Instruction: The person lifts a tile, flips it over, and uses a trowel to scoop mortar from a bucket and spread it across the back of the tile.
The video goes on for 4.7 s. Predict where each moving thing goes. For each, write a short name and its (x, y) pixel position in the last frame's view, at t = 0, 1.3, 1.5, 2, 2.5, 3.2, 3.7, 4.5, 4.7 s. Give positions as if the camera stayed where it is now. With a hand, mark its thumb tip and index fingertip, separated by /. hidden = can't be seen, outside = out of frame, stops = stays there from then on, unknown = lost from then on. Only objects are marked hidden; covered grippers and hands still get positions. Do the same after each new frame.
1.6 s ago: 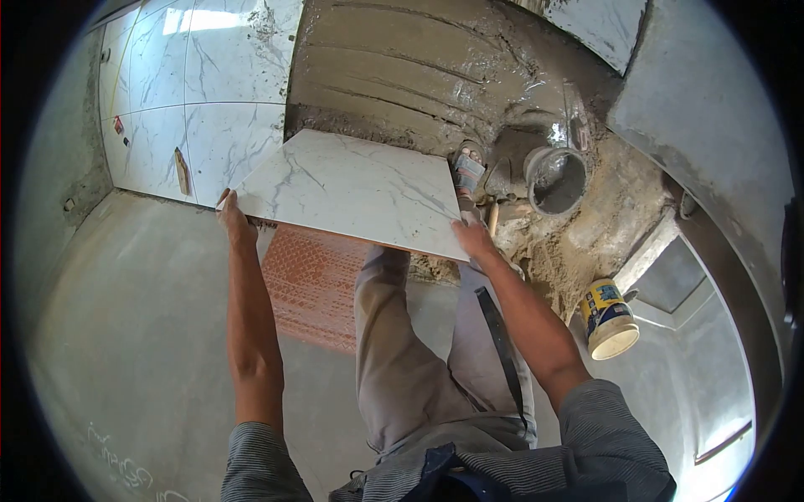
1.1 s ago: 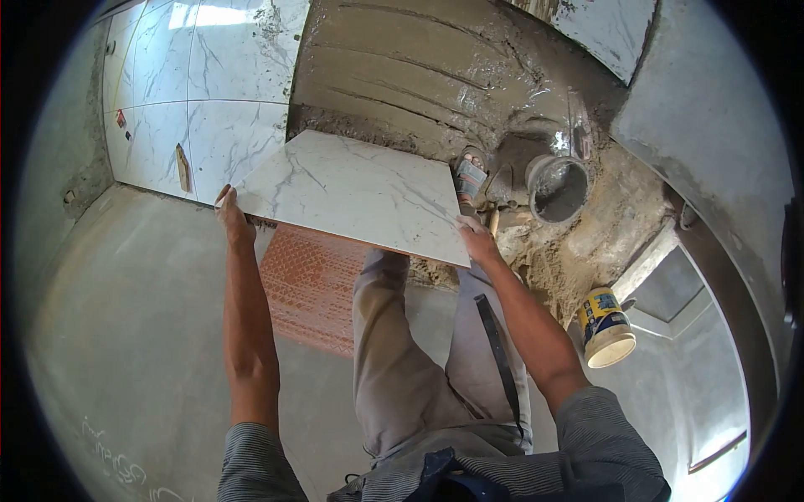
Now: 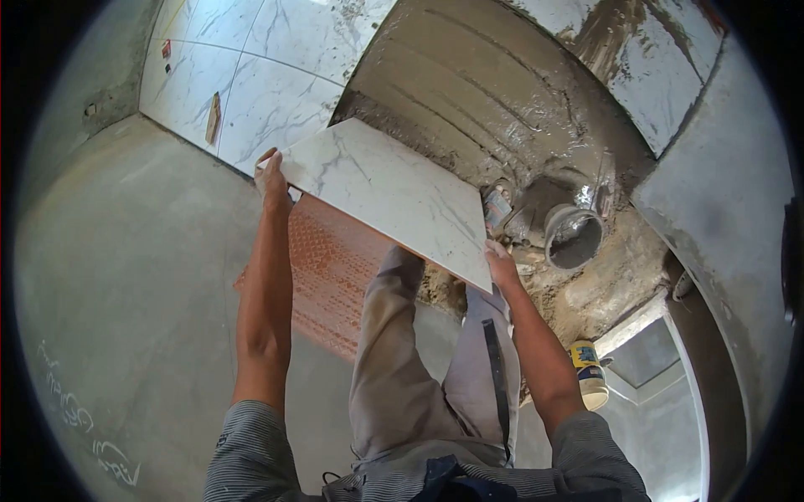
white marble-look tile with terracotta back: (392, 198) (377, 193) (379, 185) (348, 179) (348, 193) (376, 206) (375, 223) (359, 229) (357, 224)
left hand: (277, 149)/(274, 146) (353, 195)/(329, 190) (371, 213)/(346, 207) (368, 206)/(366, 203) (368, 224)/(374, 230) (364, 230)/(367, 227) (360, 259)/(360, 248) (361, 273)/(361, 263) (362, 261)/(364, 254)
right hand: (486, 248)/(484, 241) (474, 248)/(477, 246) (472, 247)/(483, 246) (405, 256)/(410, 231) (400, 273)/(407, 242) (462, 251)/(466, 260) (464, 271)/(469, 277) (433, 285)/(446, 257) (399, 299)/(403, 265)

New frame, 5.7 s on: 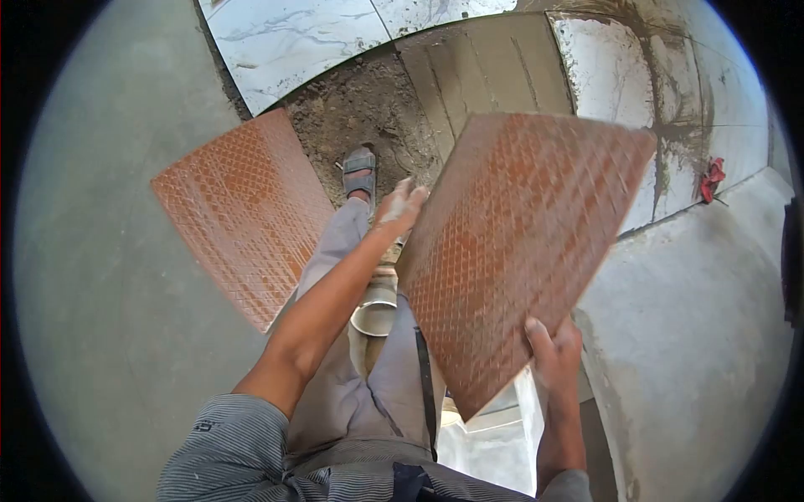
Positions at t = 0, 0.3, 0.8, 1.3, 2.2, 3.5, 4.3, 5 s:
white marble-look tile with terracotta back: (521, 238) (557, 303) (565, 317) (551, 152) (523, 104) (517, 92) (510, 98) (507, 95)
left hand: (423, 184)/(410, 173) (437, 213)/(430, 216) (471, 220)/(473, 230) (457, 59)/(455, 68) (437, 40)/(431, 41) (440, 41)/(438, 41) (443, 56)/(440, 56) (403, 93)/(403, 81)
right hand: (533, 319)/(535, 303) (587, 388)/(584, 375) (591, 399)/(591, 379) (597, 227)/(596, 218) (570, 160)/(561, 154) (565, 147)/(561, 143) (560, 156)/(561, 152) (510, 182)/(518, 170)

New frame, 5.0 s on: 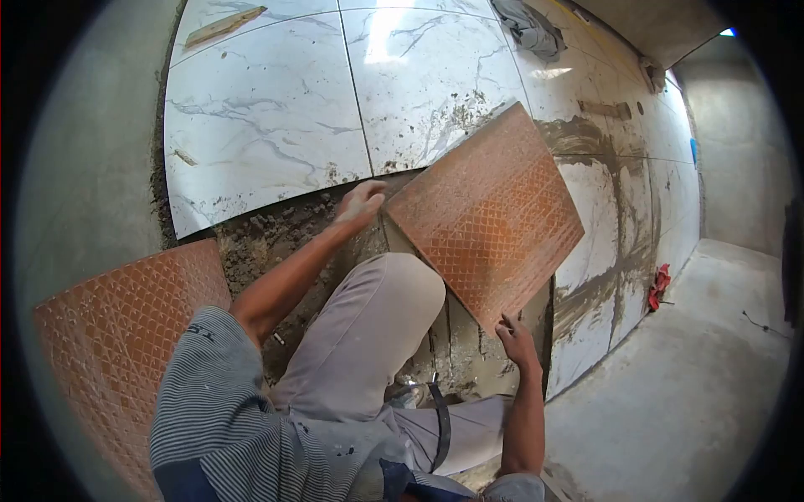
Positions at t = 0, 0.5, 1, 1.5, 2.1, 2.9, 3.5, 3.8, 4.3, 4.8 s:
white marble-look tile with terracotta back: (492, 216) (495, 215) (505, 226) (498, 222) (497, 223) (505, 244) (525, 291) (531, 293) (540, 305) (556, 324)
left hand: (381, 194)/(382, 183) (392, 179)/(389, 174) (407, 183)/(399, 175) (405, 186)/(400, 179) (418, 177)/(405, 173) (441, 213)/(424, 219) (481, 341)/(472, 353) (496, 367)/(483, 376) (519, 309)/(522, 309) (533, 326)/(520, 330)
right hand: (500, 324)/(505, 311) (489, 315)/(494, 299) (507, 322)/(510, 313) (512, 318)/(509, 320) (451, 282)/(443, 279) (467, 303)/(468, 306) (507, 375)/(508, 368) (505, 393)/(509, 384) (542, 411)/(541, 402) (548, 407)/(548, 400)

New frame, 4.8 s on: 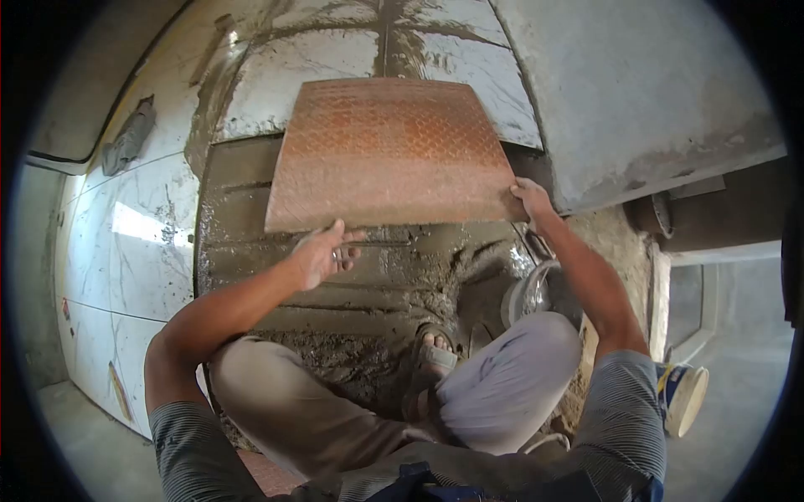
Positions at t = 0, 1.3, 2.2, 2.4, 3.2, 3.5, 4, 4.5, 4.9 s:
white marble-look tile with terracotta back: (389, 151) (383, 158) (386, 151) (368, 155) (377, 153) stops
left hand: (340, 216)/(351, 227) (338, 222)/(345, 235) (337, 336)/(325, 308) (326, 338)/(316, 308) (242, 248)/(218, 214) (116, 291)/(142, 270) (119, 331)/(123, 314) (248, 261)/(242, 245) (251, 277)/(246, 263)
right hand: (513, 185)/(506, 179) (478, 199)/(479, 198) (482, 196)/(486, 191) (418, 149)/(410, 139) (207, 208)/(185, 223) (94, 319)/(94, 292) (266, 235)/(260, 220) (592, 257)/(593, 248) (551, 358)/(554, 361)

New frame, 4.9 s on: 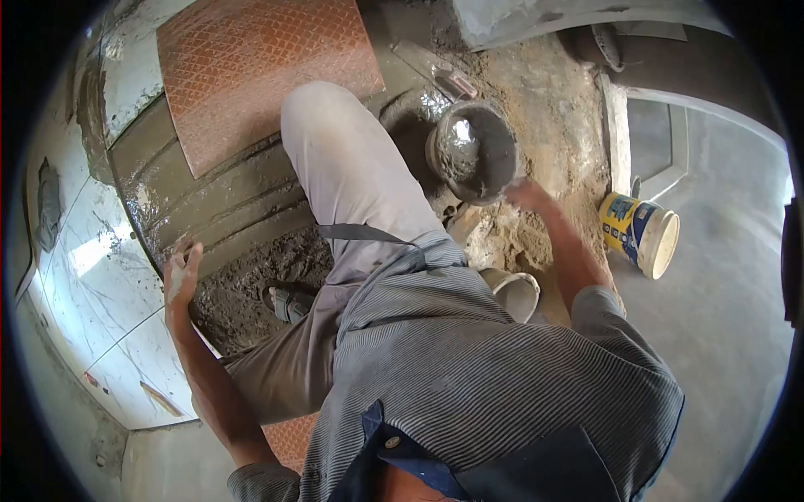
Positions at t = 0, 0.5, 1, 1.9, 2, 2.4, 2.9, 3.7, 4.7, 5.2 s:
pointed trowel with wooden handle: hidden (441, 240) (435, 219) (517, 291) (511, 273) (505, 255) (530, 232) (475, 141) (464, 151) (512, 159)
grey mortar bucket: (472, 151) (472, 151) (472, 151) (472, 151) (472, 151) (472, 151) (472, 151) (472, 151) (469, 151) (487, 172)
left hand: (199, 242)/(188, 232) (213, 218)/(201, 205) (205, 240)/(196, 209) (249, 198)/(241, 167) (249, 196)/(241, 164) (242, 195)/(236, 165) (237, 196)/(232, 161) (293, 181)/(286, 153) (437, 145)/(440, 136) (471, 172)/(473, 149)
right hand: (502, 191)/(506, 192) (482, 233)/(485, 231) (448, 243)/(455, 233) (496, 308)/(508, 310) (491, 294)/(503, 295) (487, 285)/(500, 273) (517, 256)/(532, 248) (500, 158)/(501, 156) (495, 173)/(497, 164) (537, 191)/(537, 178)

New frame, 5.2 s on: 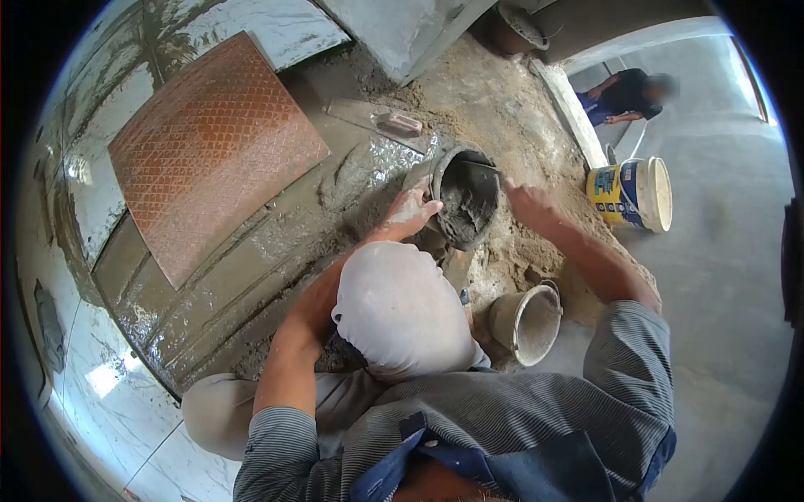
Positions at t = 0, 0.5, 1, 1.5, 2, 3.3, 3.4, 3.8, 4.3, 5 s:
pointed trowel with wooden handle: (480, 176) (467, 237) (482, 194) (477, 195) (465, 222) (479, 216) (470, 221) (454, 231) (455, 236) (438, 171)
grey mortar bucket: (459, 197) (464, 202) (460, 207) (454, 201) (460, 200) (468, 211) (464, 208) (465, 206) (466, 208) (424, 188)
left hand: (440, 202)/(433, 178) (442, 207)/(437, 177) (435, 209)/(432, 178) (423, 209)/(420, 181) (433, 211)/(428, 183) (435, 217)/(434, 186) (434, 218)/(432, 189) (430, 218)/(426, 191) (438, 219)/(432, 194) (379, 201)/(365, 179)
right hand: (516, 196)/(511, 182) (484, 260)/(484, 252) (504, 211)/(504, 198) (519, 228)/(514, 206) (478, 251)/(478, 236) (487, 241)/(493, 232) (477, 241)/(483, 237) (460, 247)/(461, 254) (468, 251)/(460, 258) (465, 209)/(454, 209)

